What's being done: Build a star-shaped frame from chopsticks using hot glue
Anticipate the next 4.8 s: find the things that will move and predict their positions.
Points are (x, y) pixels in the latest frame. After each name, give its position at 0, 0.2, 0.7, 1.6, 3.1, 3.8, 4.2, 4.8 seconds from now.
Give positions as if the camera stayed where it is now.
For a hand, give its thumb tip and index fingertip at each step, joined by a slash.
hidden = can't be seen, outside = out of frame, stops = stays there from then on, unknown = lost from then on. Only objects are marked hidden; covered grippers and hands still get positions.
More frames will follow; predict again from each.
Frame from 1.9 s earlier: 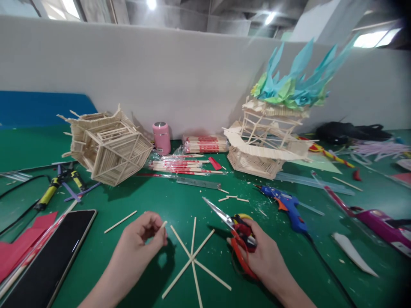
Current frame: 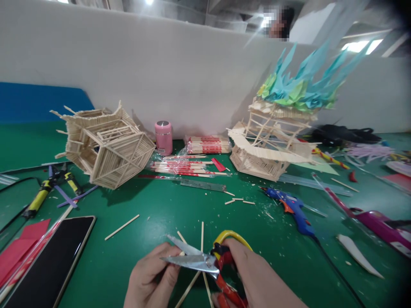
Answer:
red and yellow scissors: (215, 264) (214, 265) (214, 266) (218, 268) (227, 268) (226, 275) (231, 258) (248, 235)
short chopstick piece: (177, 259) (177, 260) (179, 262) (183, 268) (182, 266) (185, 271) (190, 275) (167, 247)
right hand: (223, 291)/(217, 254) (222, 293)/(216, 253) (224, 296)/(216, 261) (226, 297)/(224, 270) (234, 292)/(236, 273) (235, 301)/(230, 275) (232, 270)/(234, 261) (243, 242)/(247, 236)

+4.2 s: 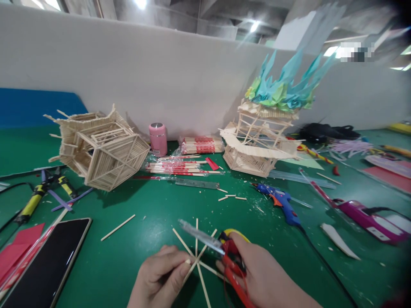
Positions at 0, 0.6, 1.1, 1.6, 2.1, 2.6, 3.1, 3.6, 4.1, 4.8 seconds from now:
red and yellow scissors: (223, 250) (239, 227) (217, 257) (219, 261) (251, 228) (252, 229) (259, 233) stops
short chopstick piece: (184, 265) (162, 242) (179, 258) (177, 261) (166, 261) (187, 264) (175, 267) (180, 270) (187, 269) (189, 270)
left hand: (189, 262)/(199, 268) (167, 242)/(171, 240) (188, 258)/(190, 253) (194, 262)/(194, 261) (171, 263)/(173, 262) (191, 262)/(191, 270) (165, 268)/(170, 273) (175, 274)/(177, 291) (184, 269)/(190, 278) (185, 271)/(193, 278)
right hand: (224, 261)/(226, 252) (234, 234)/(239, 229) (225, 274)/(228, 259) (222, 279)/(224, 264) (253, 236)/(255, 224) (244, 244)/(240, 230) (211, 243)/(203, 238) (215, 247)/(207, 243) (216, 249)/(209, 245) (214, 251)/(207, 249)

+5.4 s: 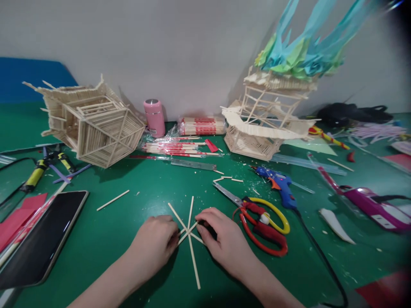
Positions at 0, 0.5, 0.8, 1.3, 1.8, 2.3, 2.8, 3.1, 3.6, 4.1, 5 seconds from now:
short chopstick piece: (180, 234) (181, 231) (175, 220) (177, 218) (176, 218) (177, 227) (163, 218) (161, 213) (167, 224) (164, 222) (174, 235)
left hand: (176, 233)/(175, 243) (182, 229)/(176, 235) (183, 234)/(185, 230) (183, 233)/(186, 227) (183, 232)/(185, 229) (170, 227)/(175, 231) (162, 217)/(164, 225) (164, 213)/(163, 217) (169, 224)/(170, 228) (167, 222)/(167, 226) (174, 233)/(175, 243)
right hand: (200, 225)/(194, 223) (200, 224)/(194, 223) (201, 225)/(194, 223) (201, 224)/(194, 221) (201, 224)/(194, 221) (251, 212)/(244, 204) (262, 216)/(257, 205) (261, 220)/(255, 203) (263, 226)/(255, 203) (260, 227)/(258, 208) (196, 221)/(192, 224)

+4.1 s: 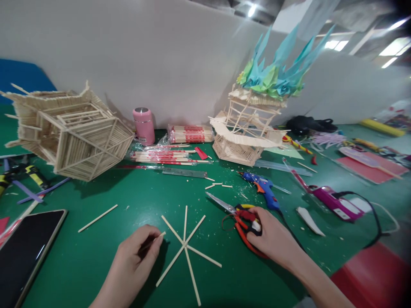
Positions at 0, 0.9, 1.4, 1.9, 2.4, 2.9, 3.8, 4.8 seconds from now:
short chopstick piece: (159, 238) (169, 250) (169, 250) (169, 250) (169, 250) (173, 247) (175, 257) (174, 256)
left hand: (162, 237)/(163, 242) (170, 248)/(171, 259) (167, 246)/(171, 254) (167, 246)/(172, 253) (171, 247)/(178, 245) (182, 248)/(182, 237) stops
right hand: (251, 230)/(247, 212) (192, 232)/(188, 235) (188, 255)/(184, 237) (188, 254)/(184, 236) (200, 262)/(204, 256) (195, 255)/(196, 256) (194, 248)/(195, 256) (193, 246)/(194, 253)

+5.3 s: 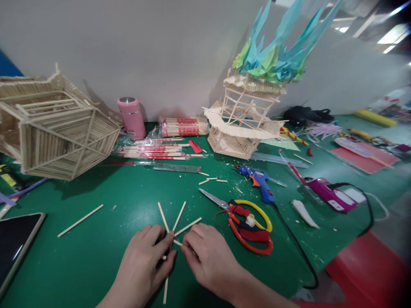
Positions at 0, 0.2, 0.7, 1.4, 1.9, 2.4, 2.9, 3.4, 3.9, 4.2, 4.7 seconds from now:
short chopstick piece: (164, 258) (163, 258) (162, 256) (162, 260) (163, 255) (162, 255) (163, 255) (134, 281) stops
left hand: (170, 246)/(176, 237) (171, 247)/(175, 236) (171, 248)/(176, 236) (170, 245)/(175, 236) (171, 241)/(176, 237) (172, 242)/(176, 238) (173, 242)/(176, 237) (152, 268)/(154, 253) (145, 260)/(152, 258) (147, 259)/(153, 256) (148, 262)/(152, 252)
right hand: (185, 245)/(186, 251) (185, 245)/(186, 251) (187, 249)/(186, 254) (187, 246)/(185, 255) (188, 248)/(188, 254) (203, 256)/(204, 261) (202, 254)/(197, 240) (198, 263)/(189, 221) (197, 264)/(192, 227) (195, 259)/(190, 226) (201, 236)/(191, 227)

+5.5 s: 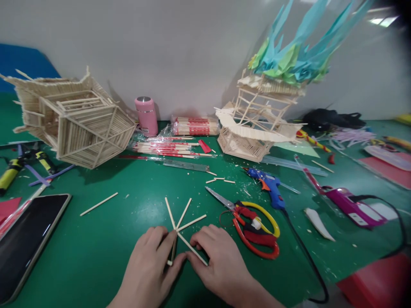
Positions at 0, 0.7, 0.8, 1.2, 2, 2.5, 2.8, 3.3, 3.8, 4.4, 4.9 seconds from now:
star-shaped chopstick frame: (176, 231) (176, 231) (176, 231) (176, 230) (176, 231) (172, 228) (169, 224) (169, 225) (170, 224) (168, 223) (163, 219)
short chopstick piece: (169, 263) (169, 266) (169, 266) (169, 266) (160, 259) (154, 252) (152, 250) (152, 261) (152, 271) (158, 241) (142, 231)
left hand: (181, 250)/(180, 235) (176, 249)/(180, 234) (175, 249)/(180, 234) (176, 248)/(180, 234) (167, 243)/(170, 238) (163, 235)/(166, 240) (161, 235)/(163, 234) (173, 266)/(177, 248) (150, 257)/(162, 240) (163, 227)/(167, 231) (165, 217)/(166, 234)
right hand: (190, 249)/(192, 250) (192, 241)/(194, 249) (191, 239)/(194, 249) (192, 240)/(194, 248) (193, 241)/(194, 249) (242, 216)/(241, 211) (261, 209)/(262, 201) (271, 198)/(274, 191) (265, 193)/(267, 188) (180, 224)/(182, 229) (179, 221)/(180, 230)

